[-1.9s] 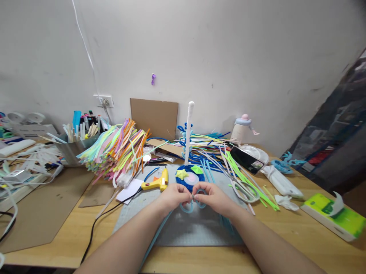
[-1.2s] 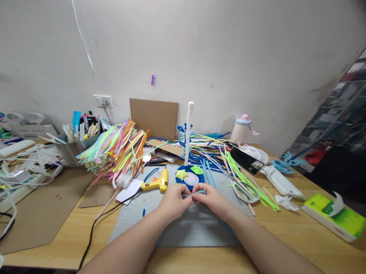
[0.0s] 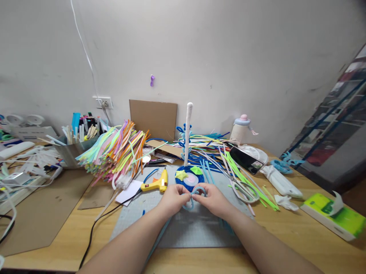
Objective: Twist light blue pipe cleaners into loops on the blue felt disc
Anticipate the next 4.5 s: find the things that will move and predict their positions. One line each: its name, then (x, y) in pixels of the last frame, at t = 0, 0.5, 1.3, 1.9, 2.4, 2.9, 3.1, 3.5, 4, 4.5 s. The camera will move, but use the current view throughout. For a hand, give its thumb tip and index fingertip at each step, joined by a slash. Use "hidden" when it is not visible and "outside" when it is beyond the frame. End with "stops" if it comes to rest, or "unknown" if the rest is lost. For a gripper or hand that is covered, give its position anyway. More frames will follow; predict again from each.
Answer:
looped light blue pipe cleaners: (193, 198) (193, 201) (180, 190) (186, 192) (187, 190) (190, 191) stops
left hand: (190, 196)/(189, 198) (193, 197)/(192, 196) (182, 178)/(178, 178) (187, 184)/(183, 184) (186, 183)/(186, 183) (191, 190)/(191, 190) (191, 189)/(191, 190) (192, 189)/(189, 192) stops
right hand: (193, 196)/(193, 197) (194, 197)/(196, 201) (185, 201)/(177, 199) (189, 200)/(188, 199) (195, 193)/(192, 195) stops

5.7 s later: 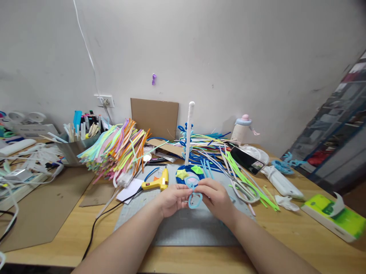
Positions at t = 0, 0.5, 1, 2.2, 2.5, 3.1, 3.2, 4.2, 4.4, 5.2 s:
right hand: (201, 192)/(194, 192) (194, 191)/(194, 192) (194, 191)/(193, 191) (200, 187)/(197, 183) (196, 190)/(194, 190) stops

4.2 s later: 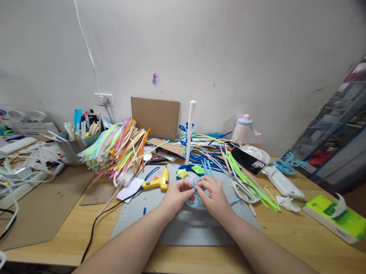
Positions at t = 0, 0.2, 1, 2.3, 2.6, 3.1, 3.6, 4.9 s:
looped light blue pipe cleaners: (195, 192) (194, 192) (194, 193) (193, 192) (192, 192) (193, 191) (194, 193) (200, 198)
left hand: (198, 190)/(193, 189) (197, 190)/(192, 189) (196, 189)/(192, 192) (195, 194)/(195, 192) (194, 191)/(192, 192) (193, 190)/(192, 191) (194, 191)/(194, 195) (191, 194)/(194, 197)
right hand: (197, 187)/(196, 190) (197, 188)/(195, 189) (196, 188)/(195, 192) (195, 193)/(193, 195) (194, 191)/(194, 193) (194, 191)/(192, 191) (194, 189)/(194, 188) (202, 204)/(196, 193)

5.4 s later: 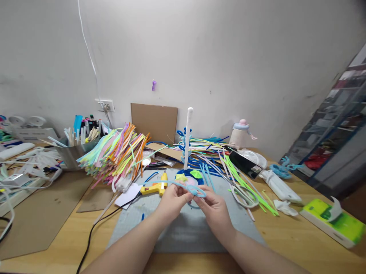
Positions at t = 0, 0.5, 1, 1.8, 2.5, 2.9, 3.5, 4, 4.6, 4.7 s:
left hand: (196, 193)/(192, 192) (191, 188)/(189, 191) (194, 193)/(193, 197) (196, 194)/(192, 190) (188, 186)/(190, 189) (194, 192)/(190, 193) (193, 193)/(189, 195) (190, 188)/(188, 194) (193, 192)/(191, 188) (193, 193)/(192, 190)
right hand: (195, 197)/(190, 197) (194, 191)/(193, 195) (194, 190)/(195, 195) (194, 190)/(194, 193) (191, 194)/(191, 196) (189, 196)/(190, 199) (192, 194)/(193, 201) (188, 198)/(191, 203) (196, 188)/(195, 192) (195, 190)/(195, 193)

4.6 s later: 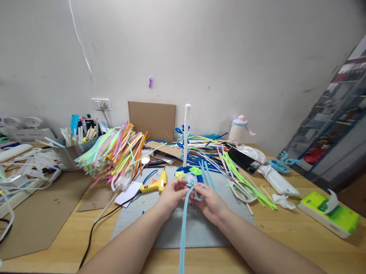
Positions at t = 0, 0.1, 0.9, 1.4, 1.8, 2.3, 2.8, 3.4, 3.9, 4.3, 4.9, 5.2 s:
left hand: (192, 188)/(190, 184) (192, 190)/(191, 187) (194, 188)/(189, 180) (191, 191)/(191, 190) (192, 192)/(190, 191) (188, 184)/(183, 176) (190, 187)/(190, 188) (189, 187)/(187, 192) (189, 186)/(187, 190) (194, 191)/(193, 191) (193, 191)/(190, 194) (193, 191)/(189, 193)
right hand: (195, 185)/(195, 188) (194, 186)/(194, 190) (193, 188)/(193, 195) (189, 193)/(191, 199) (186, 198)/(187, 203) (191, 188)/(192, 195) (190, 190)/(188, 194) (192, 190)/(193, 193) (191, 190)/(193, 193) (194, 188)/(194, 189) (192, 190)/(193, 193) (192, 189)/(194, 194)

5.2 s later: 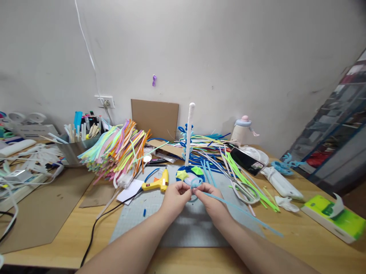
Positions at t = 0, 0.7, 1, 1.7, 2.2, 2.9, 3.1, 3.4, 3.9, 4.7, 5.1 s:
looped light blue pipe cleaners: (193, 189) (194, 188) (194, 189) (194, 191) (195, 191) (193, 192) (193, 192) (194, 194) (194, 195) (194, 192) (195, 197)
left hand: (195, 191)/(191, 192) (192, 191)/(191, 193) (192, 192)/(192, 194) (194, 191)/(192, 194) (196, 192)/(193, 194) (194, 190)/(191, 193) (195, 191)/(192, 195) (196, 194)/(193, 198) (196, 195)/(193, 198) (196, 190)/(192, 193) (199, 197)/(195, 200)
right hand: (194, 189)/(196, 193) (193, 190)/(196, 192) (193, 190)/(195, 192) (195, 190)/(196, 191) (195, 190)/(199, 193) (196, 190)/(194, 191) (196, 189)/(196, 190) (196, 189)/(196, 190) (198, 186)/(199, 189) (203, 180)/(200, 181) (200, 182)/(201, 187)

